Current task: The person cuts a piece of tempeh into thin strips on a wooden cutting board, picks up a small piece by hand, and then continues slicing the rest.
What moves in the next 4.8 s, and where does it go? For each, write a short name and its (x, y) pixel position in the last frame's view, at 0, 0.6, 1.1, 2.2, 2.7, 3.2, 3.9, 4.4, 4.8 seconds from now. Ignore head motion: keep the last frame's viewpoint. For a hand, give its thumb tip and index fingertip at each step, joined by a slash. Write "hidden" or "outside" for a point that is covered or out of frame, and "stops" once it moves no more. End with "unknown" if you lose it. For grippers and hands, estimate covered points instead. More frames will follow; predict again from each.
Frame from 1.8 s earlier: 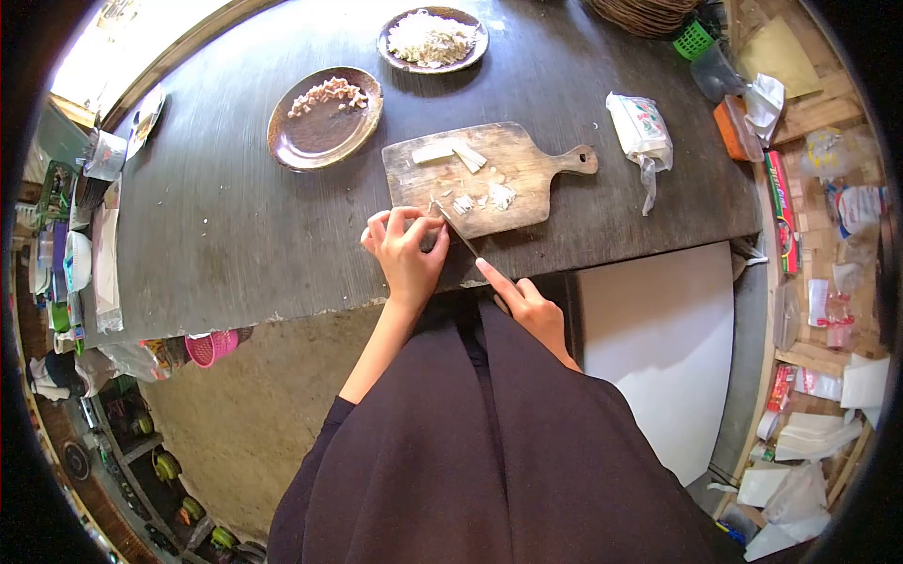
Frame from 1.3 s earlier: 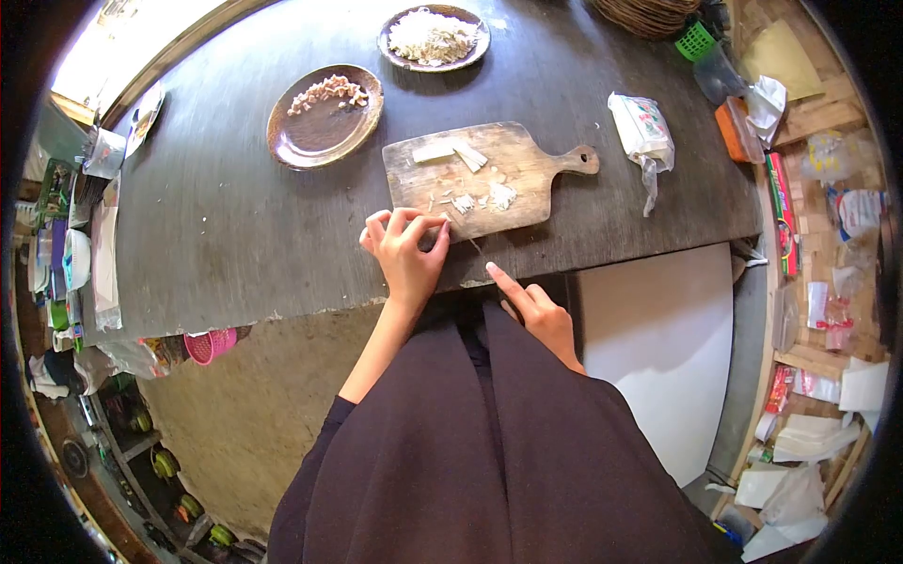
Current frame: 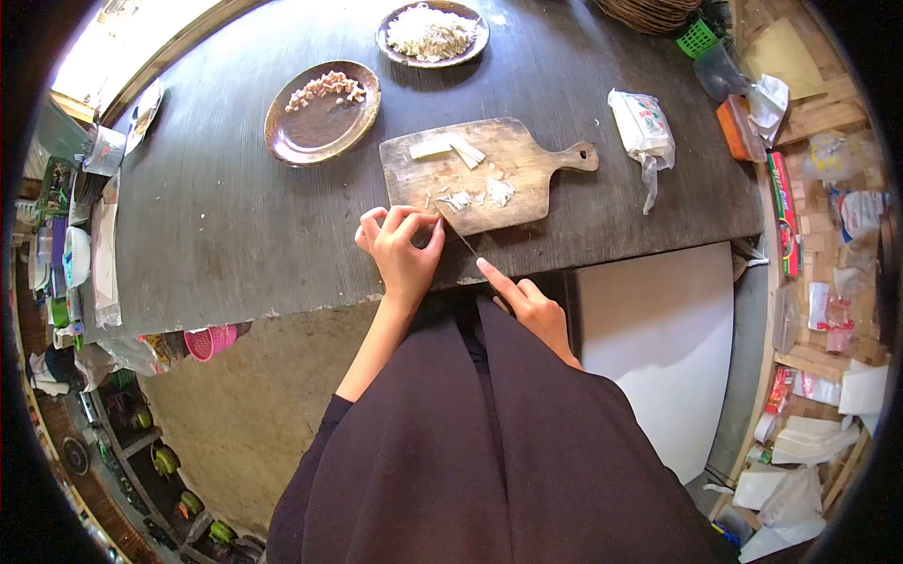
kitchen knife with dark handle: (474, 254) (470, 249) (473, 252) (471, 254) (476, 259) (472, 256) (472, 246) (469, 238) (501, 223)
bunch of thin tempeh strips: (459, 202) (459, 202) (459, 202) (459, 202) (459, 202) (459, 202) (459, 202) (480, 191) (488, 189)
right hand: (493, 301)/(481, 262) (491, 294)/(476, 256) (493, 299)/(481, 260) (493, 300)/(479, 262) (495, 303)/(482, 266) (491, 302)/(481, 263) (490, 296)/(481, 250) (488, 288)/(481, 242) (511, 273)/(511, 224)

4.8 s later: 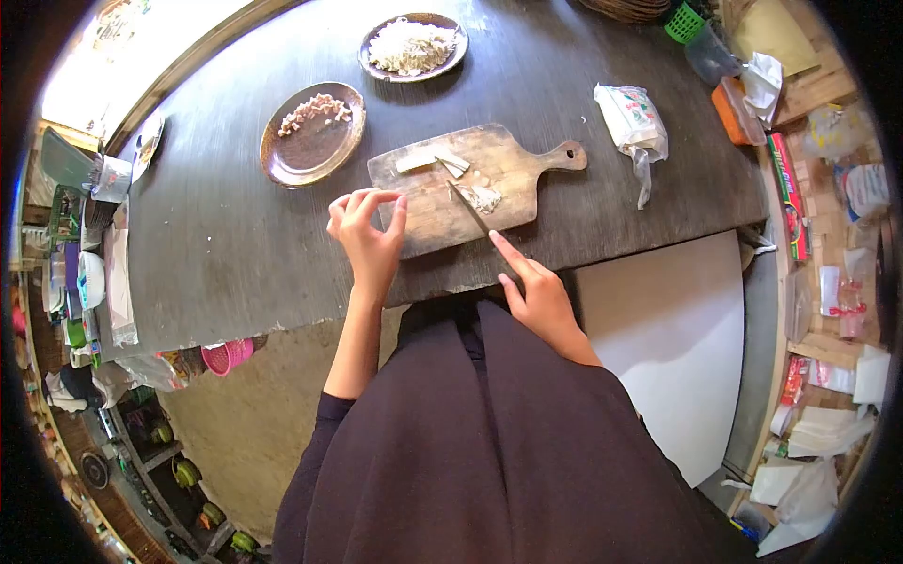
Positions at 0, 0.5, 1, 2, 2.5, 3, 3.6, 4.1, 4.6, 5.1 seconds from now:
kitchen knife with dark handle: (487, 230) (497, 232) (490, 229) (454, 176) (440, 167) (432, 161) (411, 171) (421, 167) (422, 166) (413, 172)
small white tempeh slice: (415, 162) (419, 158) (415, 165) (425, 241) (414, 240) (402, 240) (380, 246) stops
left hand: (402, 202)/(396, 199) (413, 170)/(410, 160) (415, 172)/(413, 168) (412, 262)/(412, 255) (400, 264)/(403, 245) (388, 254)/(395, 239) (369, 249)/(375, 241) stops
right hand: (501, 278)/(495, 231) (511, 284)/(510, 237) (503, 280)/(500, 230) (431, 247)/(463, 172) (415, 240)/(450, 165) (397, 233)/(440, 163) (377, 247)/(424, 168) (381, 244)/(429, 169) (383, 245)/(430, 167) (379, 252)/(424, 169)

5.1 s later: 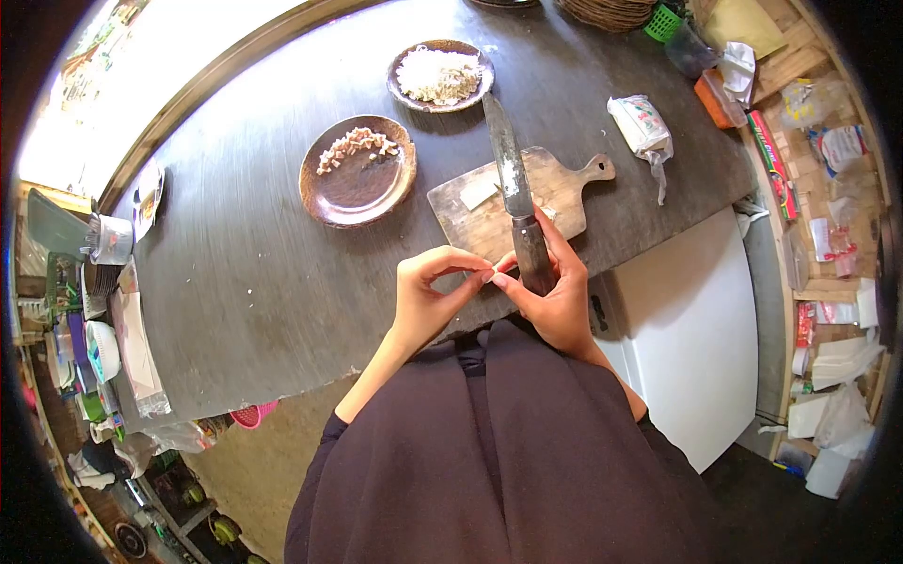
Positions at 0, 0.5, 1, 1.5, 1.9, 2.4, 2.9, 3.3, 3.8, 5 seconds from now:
kitchen knife with dark handle: (519, 204) (523, 201) (541, 204) (534, 200) (547, 200) (550, 235) (549, 259) (543, 263) stops
small white tempeh slice: (494, 271) (493, 267) (507, 266) (513, 261) (501, 247) stops
left hand: (482, 276)/(484, 265) (485, 277)/(479, 259) (498, 271)/(489, 254) (507, 263)/(499, 250) (498, 253)/(494, 247) (502, 255)/(496, 243) (501, 249)/(494, 242) (499, 259)/(495, 248) (499, 249)/(494, 240) (497, 249)/(495, 244)
right hand: (497, 280)/(527, 201) (501, 275)/(530, 202) (519, 270)/(546, 206) (523, 262)/(540, 199) (537, 259)/(553, 199) (554, 288)/(559, 237) (559, 297)/(559, 253) (560, 293)/(555, 256) (562, 294)/(554, 259) (557, 298)/(547, 265)

